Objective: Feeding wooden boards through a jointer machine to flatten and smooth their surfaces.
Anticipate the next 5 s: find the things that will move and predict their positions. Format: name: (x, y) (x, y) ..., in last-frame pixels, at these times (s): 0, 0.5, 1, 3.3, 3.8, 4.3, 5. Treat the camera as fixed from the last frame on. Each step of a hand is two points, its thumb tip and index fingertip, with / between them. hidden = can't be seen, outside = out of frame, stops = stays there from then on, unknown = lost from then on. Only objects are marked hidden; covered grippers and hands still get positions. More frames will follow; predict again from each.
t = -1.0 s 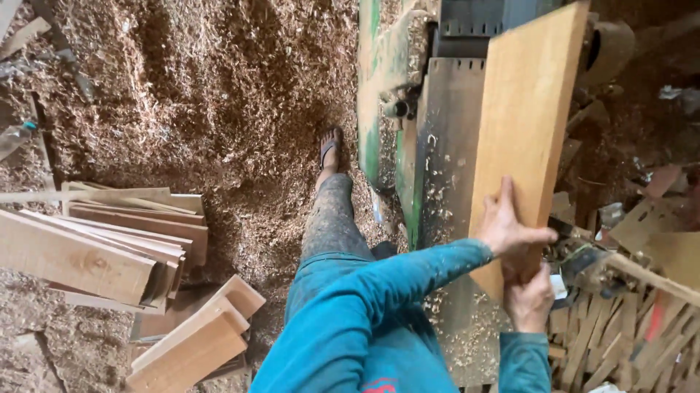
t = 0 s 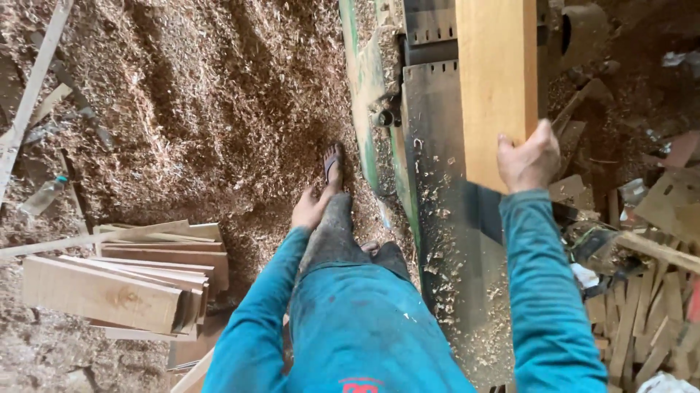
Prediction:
yellowish wooden board: (499, 71) (497, 1) outside hidden hidden hidden hidden
small dark switch lever: hidden hidden hidden hidden (635, 296) (603, 260) (584, 265)
left hand: (332, 194)/(313, 186) (302, 227)/(301, 232) (289, 219)/(290, 228) unknown
right hand: (504, 138)/(528, 131) (507, 24)/(534, 15) outside unknown

